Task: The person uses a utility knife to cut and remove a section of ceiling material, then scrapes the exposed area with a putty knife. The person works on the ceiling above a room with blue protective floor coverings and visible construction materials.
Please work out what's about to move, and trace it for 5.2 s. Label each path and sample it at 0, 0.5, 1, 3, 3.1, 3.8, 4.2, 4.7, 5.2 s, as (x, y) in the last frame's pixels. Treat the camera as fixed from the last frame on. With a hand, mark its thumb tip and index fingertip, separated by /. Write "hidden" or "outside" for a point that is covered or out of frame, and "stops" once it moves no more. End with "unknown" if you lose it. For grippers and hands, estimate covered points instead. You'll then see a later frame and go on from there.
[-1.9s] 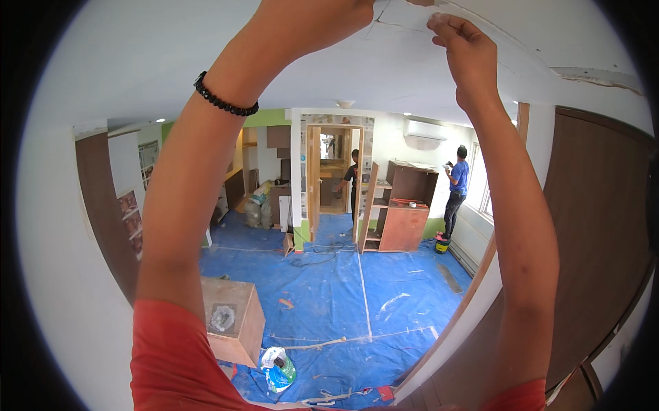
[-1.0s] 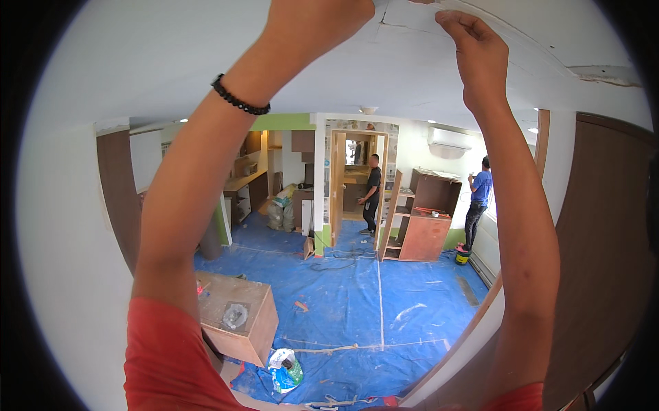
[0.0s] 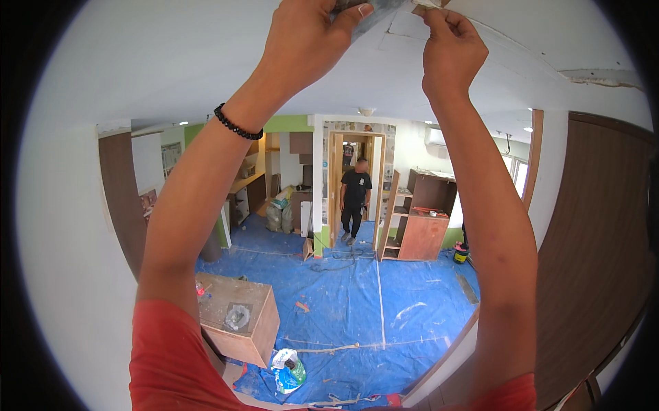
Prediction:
metal putty knife: (373, 12) (382, 10) (382, 13) (388, 48) (389, 47) (384, 37) (400, 24) stops
strip of ceiling paper: (425, 8) (430, 12) (430, 12) hidden hidden hidden (436, 14) (444, 13) (444, 15)
left hand: (364, 9)/(364, 4) (368, 10)/(372, 5) (372, 12)/(375, 5) (404, 6)/outside (404, 9)/(414, 1) (387, 17)/(392, 10) (392, 16)/(396, 12) (391, 19)/(392, 16) (393, 19)/(391, 15)
right hand: (429, 10)/(430, 14) (431, 27)/(433, 29) (432, 16)/(435, 21) (433, 28)/(438, 32) (435, 30)/(439, 32) (449, 11)/(447, 18) (452, 15)/(447, 20) (449, 20)/(446, 24) (452, 17)/(448, 27)

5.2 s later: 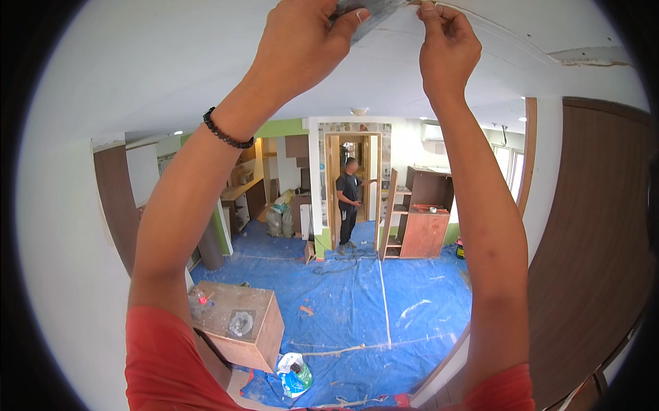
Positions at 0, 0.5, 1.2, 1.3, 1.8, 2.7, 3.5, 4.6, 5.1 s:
metal putty knife: (373, 12) (370, 16) hidden hidden hidden hidden hidden (405, 27) hidden
strip of ceiling paper: (420, 3) (434, 22) hidden hidden hidden hidden hidden hidden hidden
left hand: (360, 11)/(358, 7) (359, 11)/(359, 4) (367, 2)/outside (367, 3)/outside outside outside (368, 2)/outside (389, 34)/(397, 24) (380, 5)/outside
right hand: (428, 4)/(425, 15) (427, 24)/(428, 34) (392, 5)/(388, 22) (393, 4)/(389, 22) (396, 14)/(398, 17) (413, 8)/(414, 13) (407, 20)/(412, 29) (441, 55)/(454, 60) (395, 6)/(400, 24)

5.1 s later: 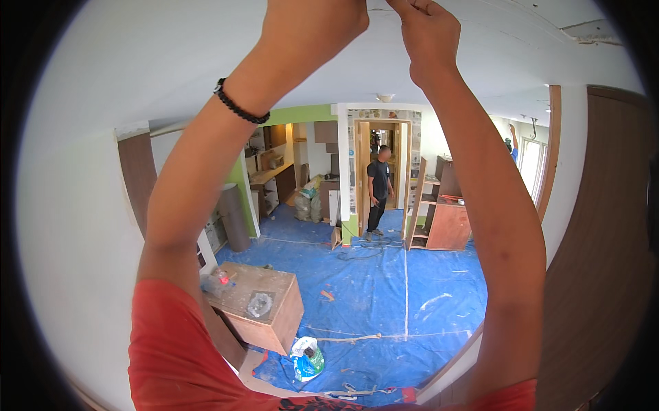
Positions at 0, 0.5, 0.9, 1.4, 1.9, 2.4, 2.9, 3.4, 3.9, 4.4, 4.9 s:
metal putty knife: hidden hidden hidden (335, 16) (343, 20) (350, 25) (392, 44) (414, 26) (421, 10) (423, 1) outside
left hand: outside outside outside (325, 2)/outside outside (344, 23)/(344, 19) (381, 31)/(383, 26) (408, 26)/(416, 23) (414, 18)/(407, 4) (417, 16)/(414, 2) (419, 15)/outside
right hand: outside/(396, 4) outside/(395, 3) outside/(394, 5) outside/(412, 3) outside (438, 59)/(434, 59) (438, 36)/(449, 41) (428, 3)/(439, 23) outside/(440, 10) outside/(446, 9) outside/(448, 10)

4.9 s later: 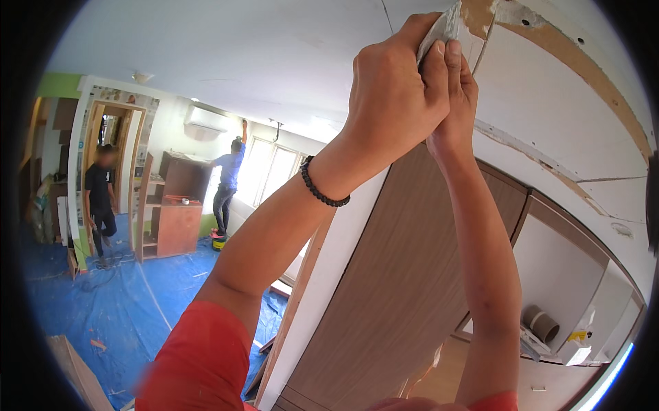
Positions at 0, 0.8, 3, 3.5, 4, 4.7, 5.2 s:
metal putty knife: (438, 33) (436, 51) (326, 378) (328, 374) (334, 390) (337, 342) hidden
left hand: (437, 48)/(440, 29) (438, 66)/(434, 46) (326, 375)/(327, 369) (328, 373)/(329, 366) (332, 384)/(326, 376) (333, 352)/(337, 341) (492, 5)/outside
right hand: (455, 43)/(422, 50) (450, 59)/(417, 69) unknown

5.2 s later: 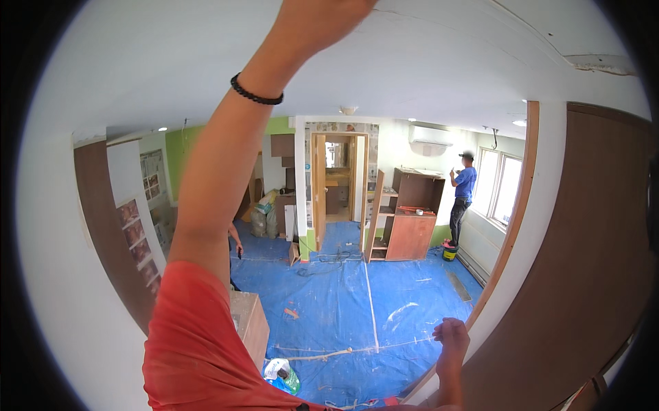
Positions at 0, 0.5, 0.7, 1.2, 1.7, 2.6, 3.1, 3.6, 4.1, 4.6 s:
metal putty knife: hidden hidden hidden outside outside hidden hidden (361, 6) outside hidden

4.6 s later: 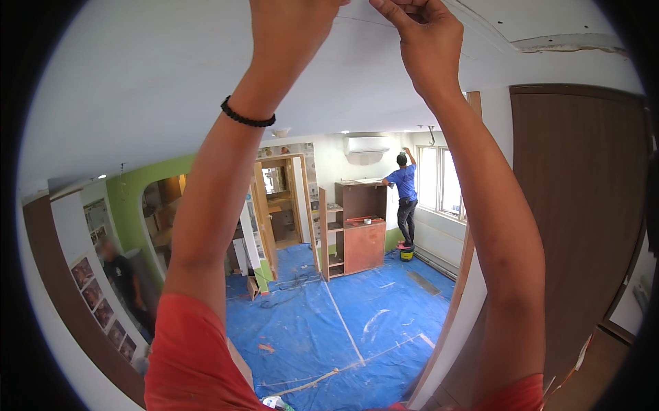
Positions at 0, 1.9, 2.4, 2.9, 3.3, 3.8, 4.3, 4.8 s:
metal putty knife: hidden (265, 273) (308, 331) (321, 341) (337, 344) (341, 347) (295, 181) outside
left hand: outside (284, 279)/(281, 271) (320, 337)/(322, 339) (331, 347)/(334, 349) (346, 351)/(347, 354) (349, 357)/(350, 357) (316, 205)/(314, 189) outside

